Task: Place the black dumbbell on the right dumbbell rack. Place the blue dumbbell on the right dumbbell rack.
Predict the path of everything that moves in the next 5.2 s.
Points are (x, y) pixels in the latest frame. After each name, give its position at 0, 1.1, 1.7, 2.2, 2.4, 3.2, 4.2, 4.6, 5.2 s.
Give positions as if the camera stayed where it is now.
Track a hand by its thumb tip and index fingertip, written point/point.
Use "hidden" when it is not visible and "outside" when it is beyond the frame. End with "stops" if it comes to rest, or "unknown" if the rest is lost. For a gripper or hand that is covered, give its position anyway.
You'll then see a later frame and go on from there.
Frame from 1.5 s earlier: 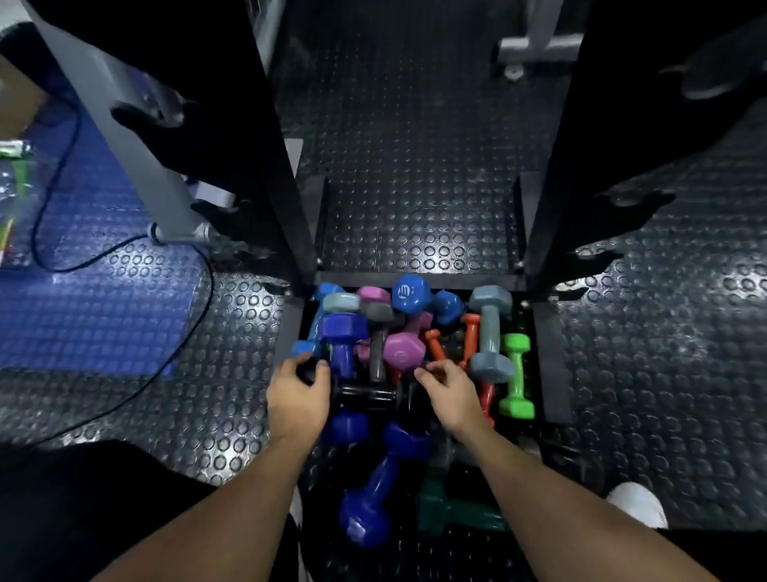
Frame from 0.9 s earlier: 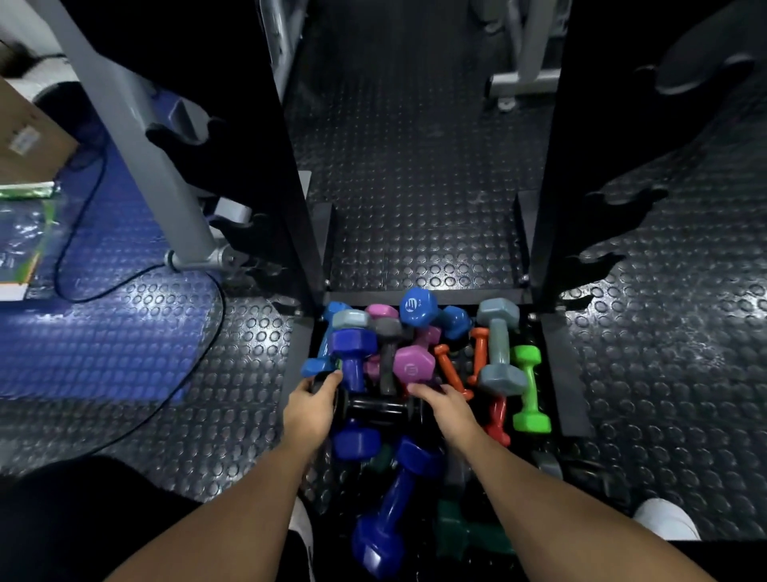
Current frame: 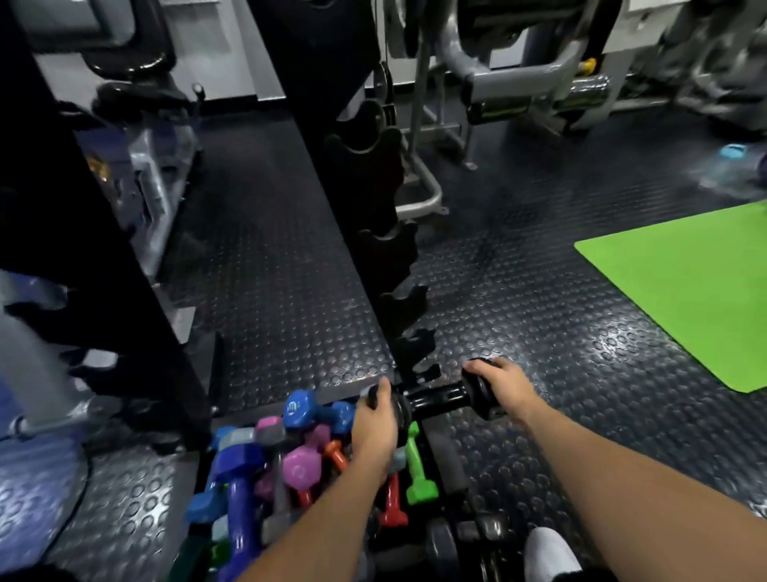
black dumbbell: (434, 398) (435, 346) (429, 368) (428, 378) stops
dark blue dumbbell: outside outside outside outside outside outside outside outside (367, 481)
left hand: (381, 378)/(383, 397) (412, 368)/(426, 367) (410, 380)/(430, 385) (398, 355)/(403, 371) (382, 361)/(384, 371) (308, 519)/(312, 538) outside outside (329, 489)/(311, 498)
right hand: (462, 364)/(472, 372) (411, 289)/(416, 298) (400, 285)/(398, 303) (429, 302)/(433, 311) (435, 312)/(439, 322) (326, 493)/(336, 507) outside/(317, 546) (291, 566)/(318, 532) (391, 442)/(402, 434)

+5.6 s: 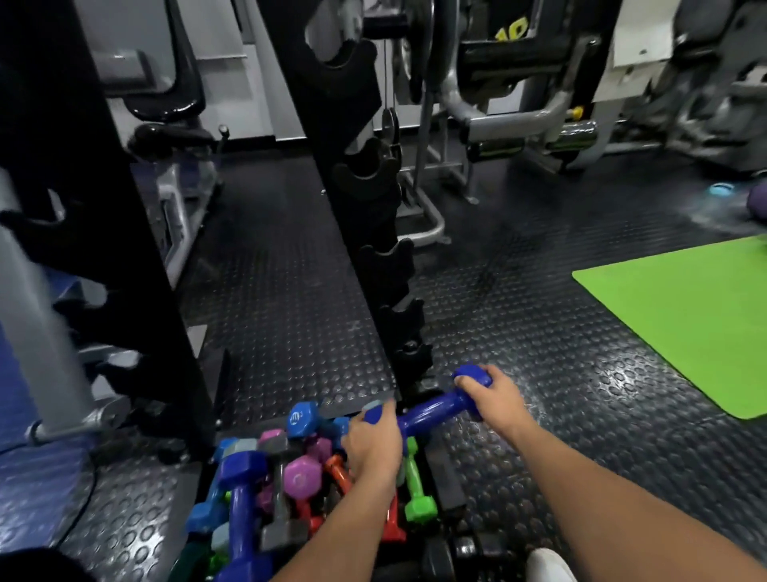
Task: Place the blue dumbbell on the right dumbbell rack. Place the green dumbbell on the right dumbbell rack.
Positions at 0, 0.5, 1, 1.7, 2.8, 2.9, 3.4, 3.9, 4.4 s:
dark blue dumbbell: (429, 412) (447, 332) (415, 345) (410, 360) stops
left hand: (388, 397)/(377, 416) (416, 347)/(428, 357) (401, 353)/(406, 350) (390, 348)/(406, 355) (394, 431)/(391, 446) (388, 449)/(383, 461) (366, 526)/(361, 550) outside outside
right hand: (455, 380)/(467, 381) (442, 287)/(454, 288) (398, 264)/(395, 282) (407, 264)/(404, 293) (438, 407)/(438, 419) (429, 438)/(434, 445) (429, 517)/(432, 534) outside outside

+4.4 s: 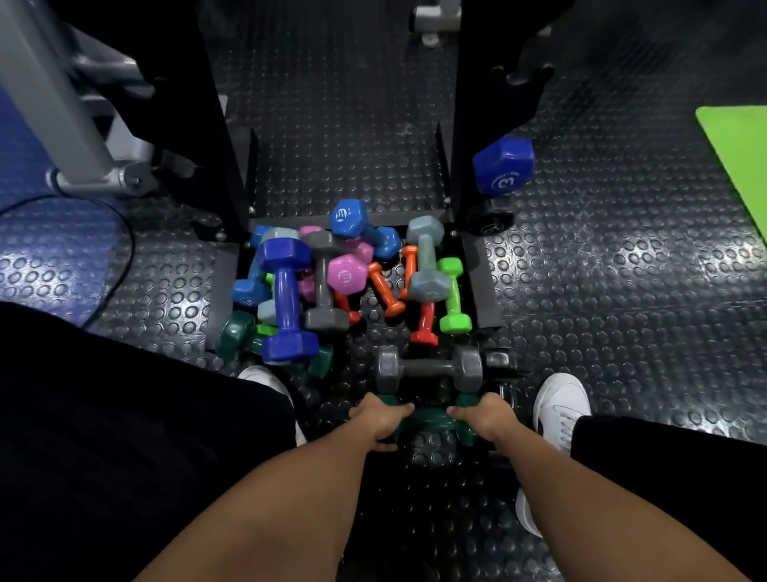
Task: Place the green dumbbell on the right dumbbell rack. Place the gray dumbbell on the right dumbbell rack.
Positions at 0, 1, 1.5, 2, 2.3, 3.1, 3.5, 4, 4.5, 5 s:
dark green dumbbell: (429, 419) (536, 282) (658, 17) (569, 7) (544, 30) (542, 65) (530, 72) stops
left hand: (414, 404)/(387, 405) (521, 282)/(478, 249) (660, 38)/(561, 37) outside/(509, 62) (587, 32)/(513, 79) (558, 18)/(516, 77) (548, 28)/(490, 76) (453, 174)/(425, 188) (417, 289)/(398, 302) (409, 351)/(377, 346)
right hand: (450, 409)/(472, 419) (567, 275)/(581, 273) outside outside outside outside outside (561, 160)/(554, 174) (472, 316)/(478, 322) (456, 356)/(477, 358)

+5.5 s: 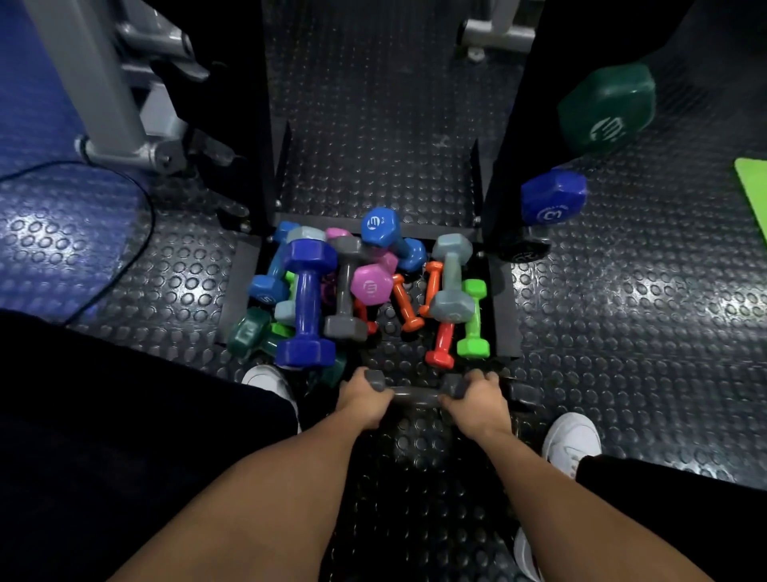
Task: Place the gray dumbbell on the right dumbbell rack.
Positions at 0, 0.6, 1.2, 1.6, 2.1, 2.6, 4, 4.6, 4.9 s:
gray dumbbell: (416, 394) (413, 394) (475, 332) (652, 216) outside outside outside stops
left hand: (392, 390)/(372, 369) (391, 386)/(377, 370) (454, 344)/(438, 305) (662, 220)/(610, 167) outside outside outside (550, 114)/(542, 117) (491, 188)/(489, 186)
right hand: (441, 398)/(467, 385) (437, 385)/(447, 390) (507, 327)/(519, 321) (702, 201)/(706, 213) outside outside outside (656, 123)/(642, 143) (542, 260)/(541, 261)

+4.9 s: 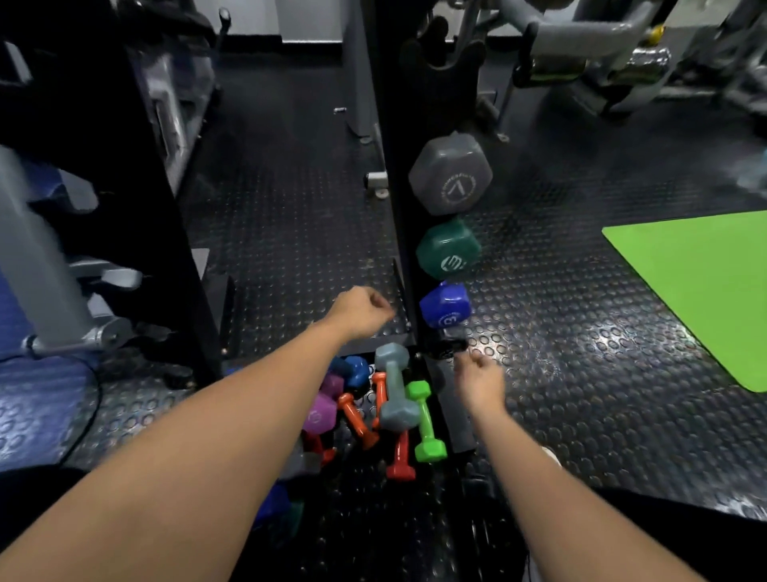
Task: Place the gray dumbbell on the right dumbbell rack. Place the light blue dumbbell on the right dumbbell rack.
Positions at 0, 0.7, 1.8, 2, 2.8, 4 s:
light gray-blue dumbbell: (395, 386) (396, 387) (409, 360) (431, 340) (534, 33) (436, 24)
left hand: (392, 312)/(391, 311) (408, 353)/(403, 351) (398, 329)/(379, 320) (414, 300)/(387, 288) (539, 18)/(441, 24) outside/(401, 35)
right hand: (454, 359)/(453, 361) (406, 392)/(413, 413) (418, 373)/(437, 372) (448, 359)/(468, 349) (578, 5)/(600, 1) outside

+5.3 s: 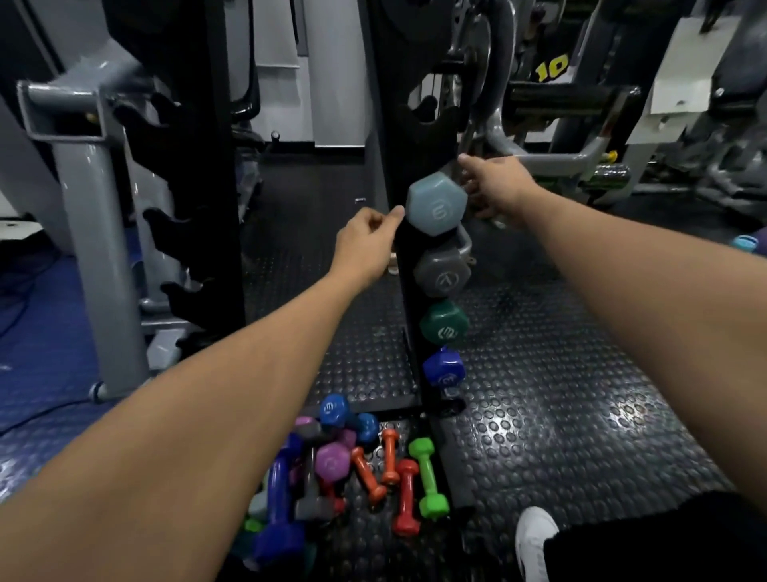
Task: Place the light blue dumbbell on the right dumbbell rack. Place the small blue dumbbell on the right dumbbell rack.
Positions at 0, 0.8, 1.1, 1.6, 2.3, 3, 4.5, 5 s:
small blue dumbbell: (348, 419) (348, 419) (348, 419) (348, 419) (348, 419) (348, 419) (349, 415) (354, 367)
left hand: (400, 205)/(392, 232) (376, 292)/(365, 304) (365, 318)/(359, 325) (338, 348)/(334, 355) (330, 416)/(328, 419) (373, 480)/(371, 486) (354, 422)/(338, 401) (358, 385)/(344, 355)
right hand: (460, 155)/(462, 182) (469, 269)/(476, 287) (468, 310)/(468, 319) (440, 372)/(438, 371) (398, 440)/(395, 444) (429, 487)/(430, 490) (359, 423)/(359, 420) (361, 363)/(369, 369)

